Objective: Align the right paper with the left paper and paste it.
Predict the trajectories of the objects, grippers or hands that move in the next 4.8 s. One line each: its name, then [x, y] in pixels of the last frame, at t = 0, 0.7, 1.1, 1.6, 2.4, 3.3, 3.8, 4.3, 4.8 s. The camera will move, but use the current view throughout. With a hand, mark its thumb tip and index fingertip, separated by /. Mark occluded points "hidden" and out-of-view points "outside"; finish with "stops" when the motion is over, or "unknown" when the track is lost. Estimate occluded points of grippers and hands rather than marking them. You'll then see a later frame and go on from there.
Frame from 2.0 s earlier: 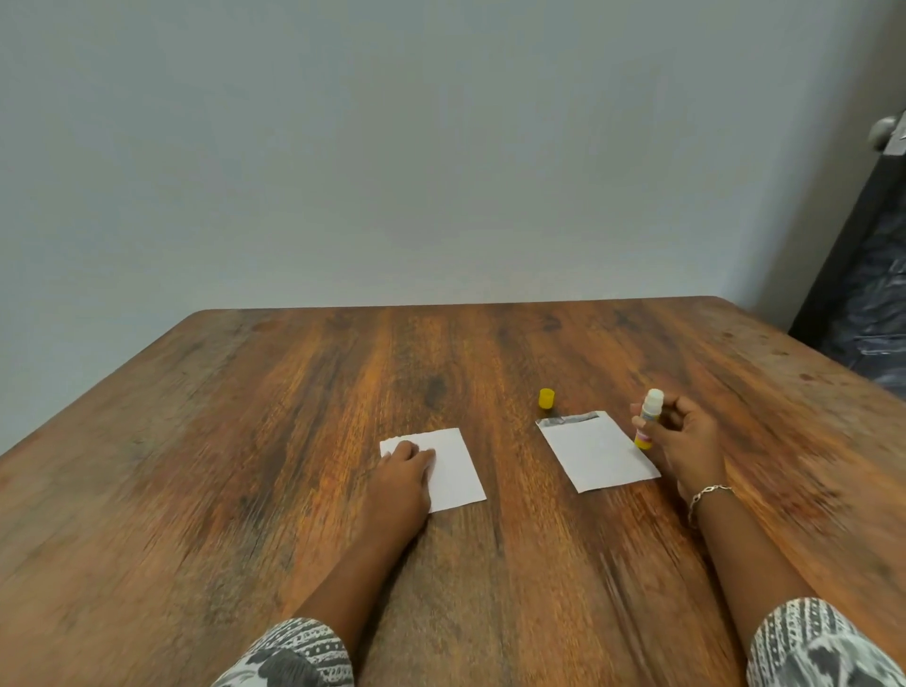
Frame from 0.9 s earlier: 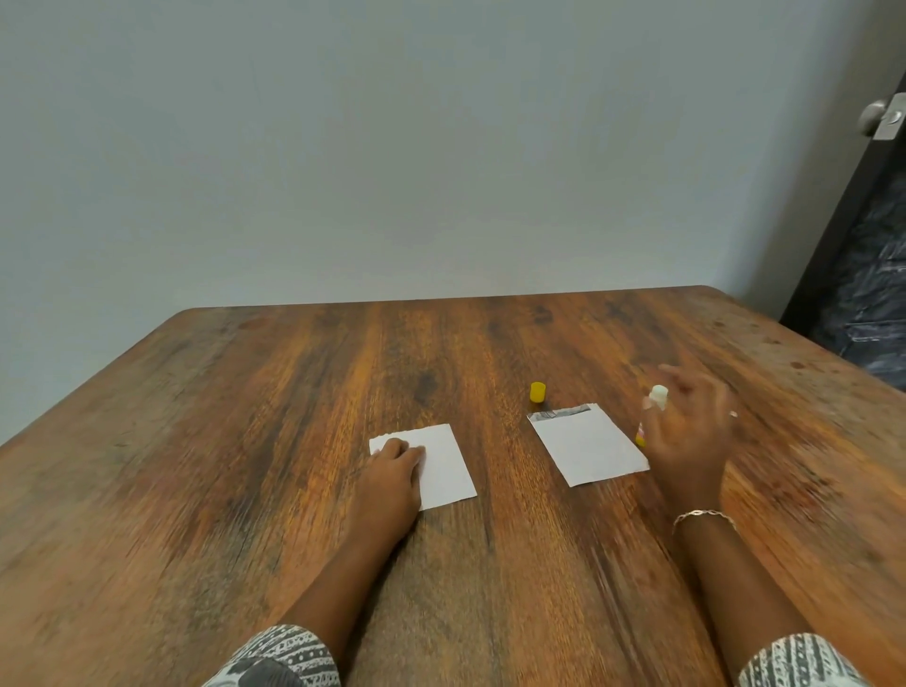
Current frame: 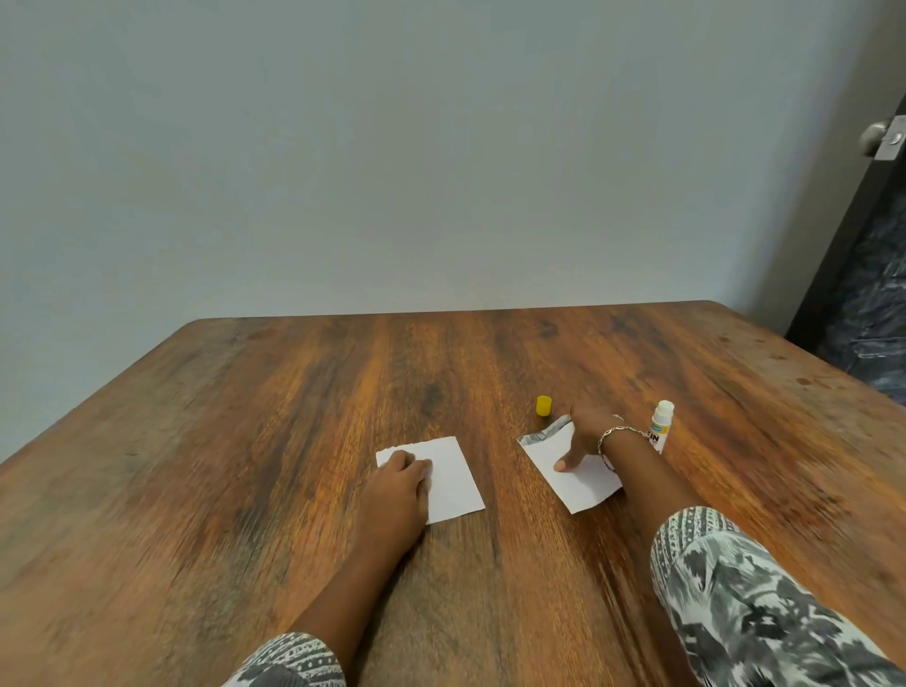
white paper square: [433, 482] [440, 491] [460, 452] [421, 520] [444, 503] [464, 472] [465, 475] hidden hidden
white paper square with printed strip: [571, 463] [549, 453] [467, 504] [481, 480] [514, 467] [473, 482] stops
left hand: [427, 466]/[430, 450] [448, 459]/[448, 452] [436, 439]/[438, 436] [436, 427]/[444, 440] [437, 452]/[420, 445] [413, 456]/[427, 447] [416, 459]/[432, 451] stops
right hand: [552, 464]/[569, 427] [547, 426]/[552, 383] [467, 498]/[470, 478] [520, 451]/[517, 450] [549, 448]/[544, 439] [505, 442]/[507, 432] stops

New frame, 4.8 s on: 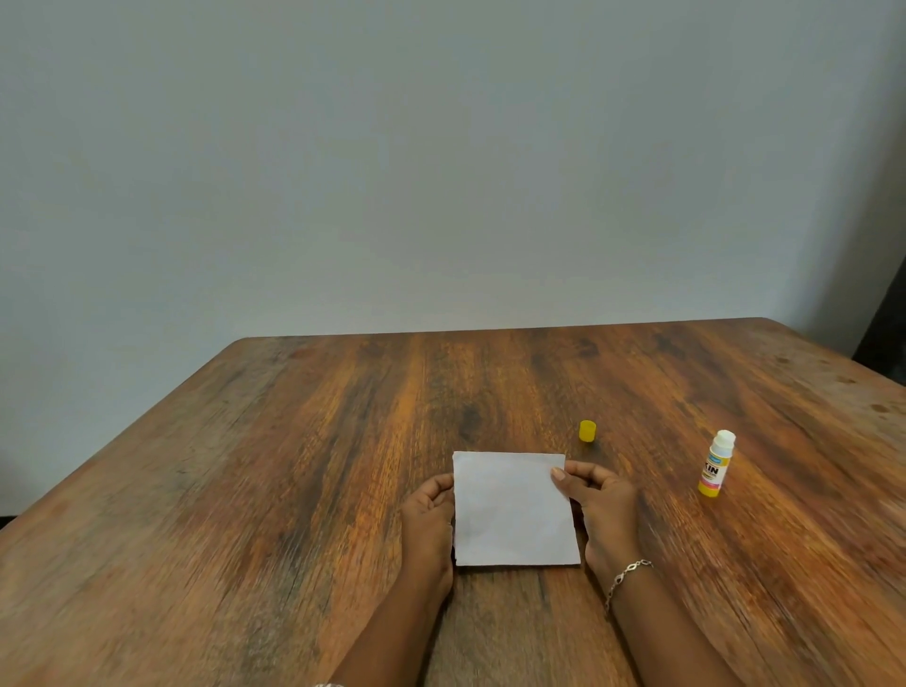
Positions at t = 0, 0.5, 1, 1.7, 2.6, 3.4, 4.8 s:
white paper square with printed strip: [514, 509] [515, 509] [512, 509] [515, 509] [514, 511] [497, 511] [495, 501]
left hand: [459, 488]/[475, 480] [458, 488]/[475, 481] [461, 491]/[475, 483] [459, 491]/[472, 480] [461, 477]/[483, 473] [441, 457]/[447, 464] [440, 439]/[445, 448]
right hand: [550, 472]/[556, 466] [549, 472]/[558, 469] [550, 474]/[559, 466] [552, 471]/[562, 461] [553, 477]/[558, 475] [541, 448]/[545, 435] [496, 444]/[494, 445]

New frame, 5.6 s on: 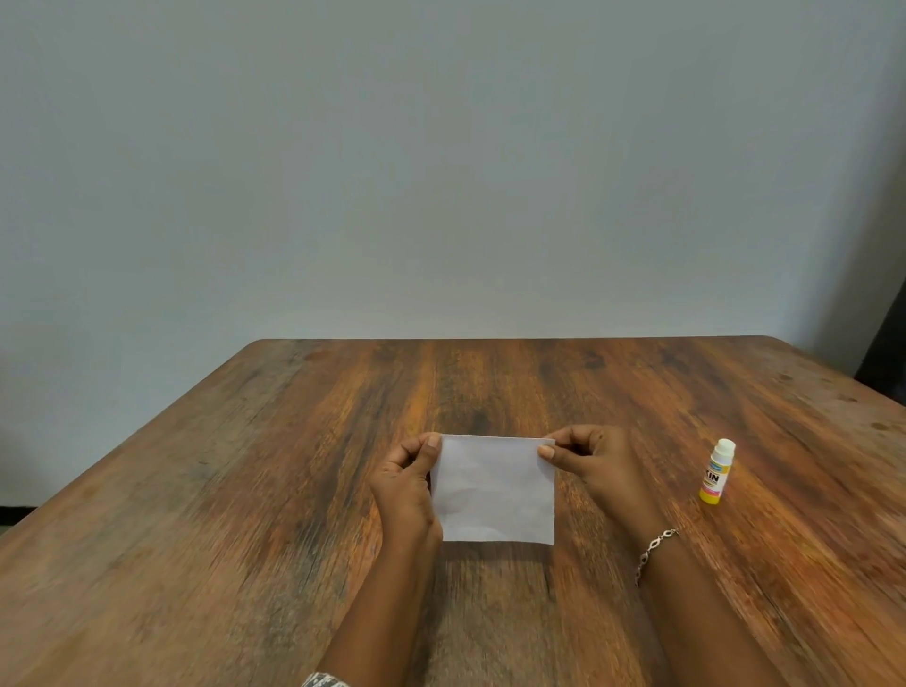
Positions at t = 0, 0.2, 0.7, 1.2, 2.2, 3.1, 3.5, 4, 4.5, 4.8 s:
white paper square with printed strip: [494, 489] [495, 489] [502, 494] [488, 502] [462, 494] [476, 494] [469, 505] [471, 486] [457, 481] [479, 484]
left hand: [436, 436]/[440, 444] [436, 439]/[439, 446] [503, 425]/[496, 423] [514, 443]/[511, 446] [453, 419]/[466, 425] [474, 424]/[483, 417] [507, 444]/[504, 449] [490, 414]/[492, 429] [428, 405]/[441, 413] [413, 417]/[425, 421]
right hand: [539, 446]/[535, 446] [539, 443]/[536, 447] [526, 450]/[530, 455] [506, 461]/[510, 463] [523, 490]/[527, 499] [521, 458]/[521, 469] [509, 463]/[506, 469] [507, 482]/[509, 491] [522, 488]/[522, 492] [536, 464]/[534, 463]

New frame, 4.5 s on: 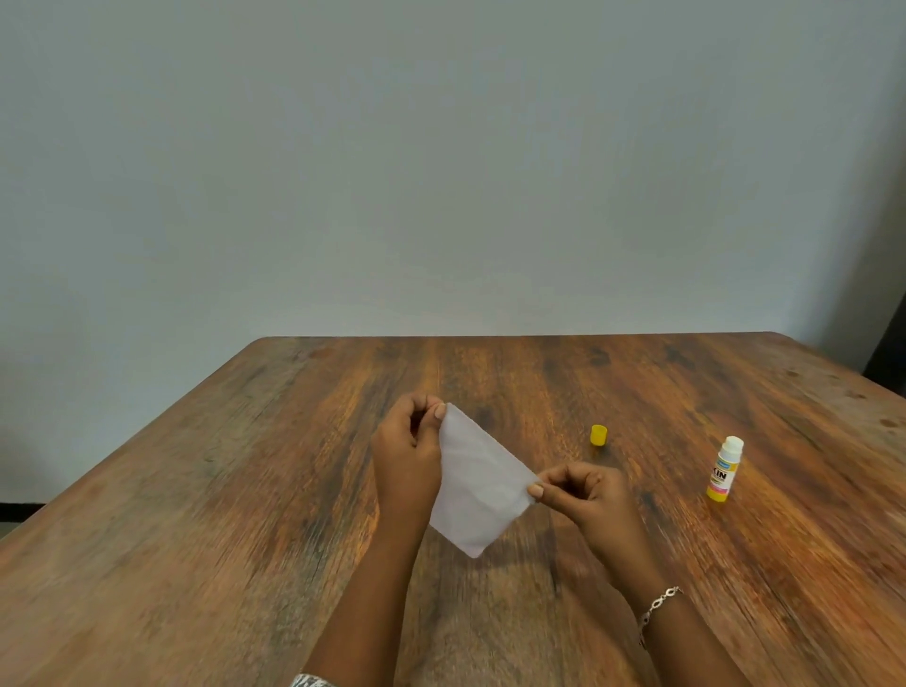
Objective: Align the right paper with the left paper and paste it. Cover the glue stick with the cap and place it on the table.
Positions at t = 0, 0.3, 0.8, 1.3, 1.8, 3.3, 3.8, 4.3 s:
white paper square with printed strip: [463, 479] [486, 482] [478, 494] [467, 508] [458, 497] [489, 490] stops
left hand: [434, 403]/[447, 411] [418, 414]/[431, 419] [502, 428]/[503, 427] [506, 445]/[508, 454] [489, 427]/[493, 436] [443, 491]/[441, 488] [520, 519]/[515, 493] [526, 512]/[522, 495]
right hand: [528, 486]/[529, 490] [542, 462]/[541, 461] [530, 464]/[528, 468] [511, 469]/[512, 479] [514, 504]/[513, 513] [522, 505]/[535, 488] [640, 498]/[663, 511] [700, 477]/[722, 482]

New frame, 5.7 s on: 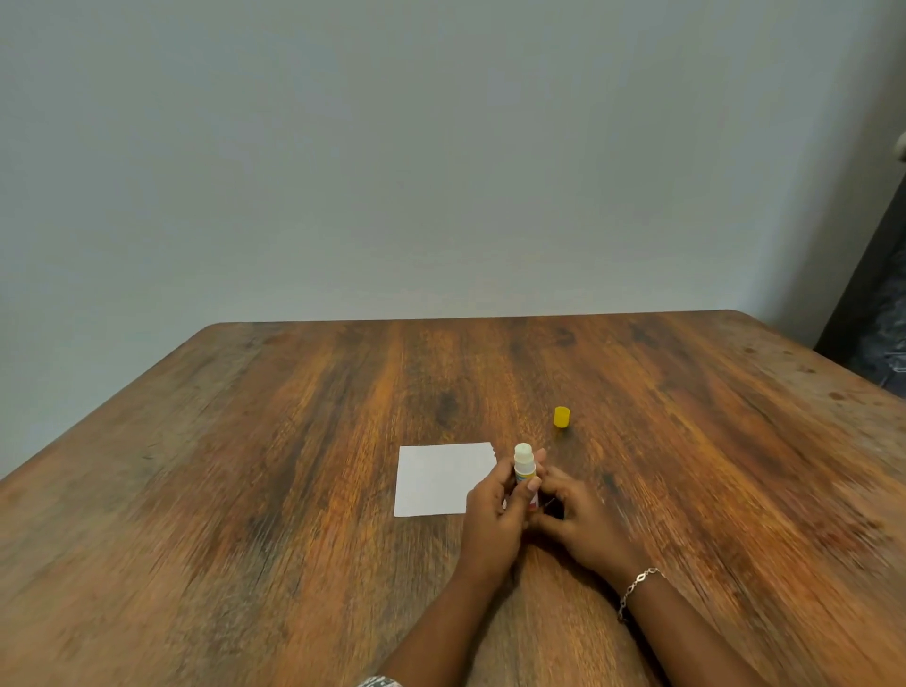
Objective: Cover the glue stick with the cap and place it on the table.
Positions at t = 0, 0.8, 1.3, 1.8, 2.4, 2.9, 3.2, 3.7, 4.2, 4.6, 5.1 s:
white glue stick with yellow base: [525, 473] [532, 478] [534, 479] [527, 478] [533, 481] stops
left hand: [533, 474]/[540, 446] [542, 478]/[551, 457] [541, 481]/[550, 456] [533, 477]/[542, 448] [540, 481]/[552, 450] [542, 481]/[552, 450] [541, 481]/[550, 456] [544, 485]/[551, 458] [551, 491]/[556, 471] [551, 490]/[556, 459] [548, 488]/[554, 457]
right hand: [515, 512]/[500, 483] [517, 517]/[508, 485] [515, 518]/[508, 483] [515, 512]/[508, 490] [521, 511]/[514, 499] [523, 513]/[519, 495] [524, 517]/[510, 499] [523, 525]/[516, 500] [524, 527]/[515, 504] [523, 524]/[513, 501] [526, 513]/[516, 487]

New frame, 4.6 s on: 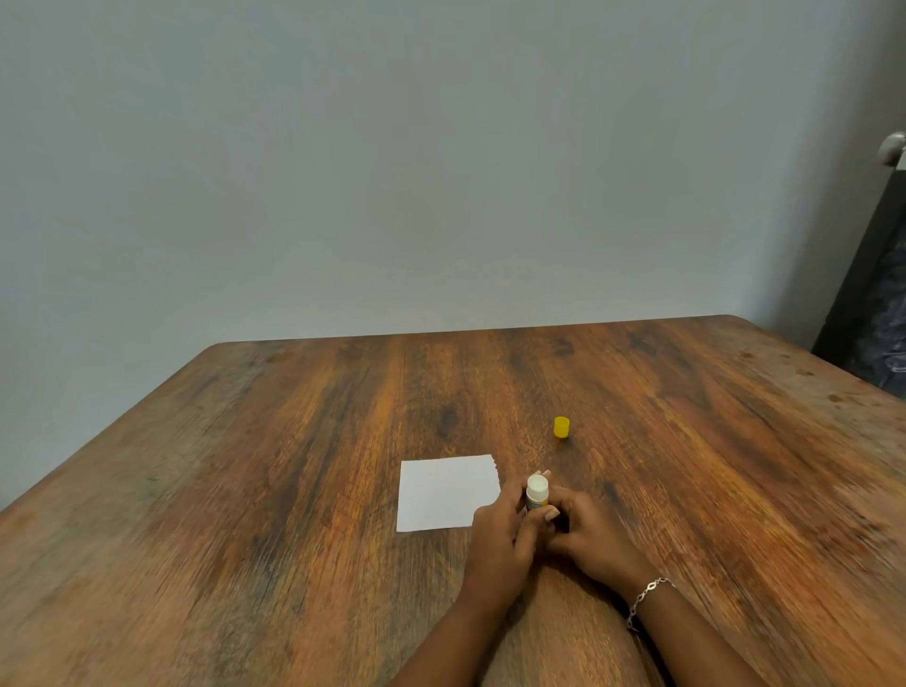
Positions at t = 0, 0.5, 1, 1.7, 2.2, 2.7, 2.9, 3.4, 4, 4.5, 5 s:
white glue stick with yellow base: [537, 497] [537, 498] [538, 502] [539, 503] [529, 497] [519, 496] [519, 494] [520, 498] [520, 496] [525, 503] [521, 504]
yellow glue cap: [561, 426] [561, 426] [561, 426] [561, 426] [561, 426] [574, 445] [579, 453] [594, 472] [552, 491] [551, 497] [544, 500]
left hand: [551, 501]/[555, 469] [548, 499]/[553, 468] [551, 505]/[551, 470] [554, 502]/[555, 475] [557, 500]/[545, 489] [548, 496]/[535, 490] [548, 496]/[535, 490] [541, 495]/[540, 487] [538, 494]/[542, 483] [546, 495]/[544, 473] [527, 501]/[536, 477]
right hand: [525, 536]/[514, 513] [528, 524]/[517, 499] [529, 519]/[519, 499] [527, 533]/[516, 514] [557, 491]/[549, 484] [558, 443]/[544, 411] [561, 438]/[551, 428] [581, 473]/[572, 455] [546, 502]/[545, 488] [536, 500]/[534, 482] [538, 506]/[532, 486]

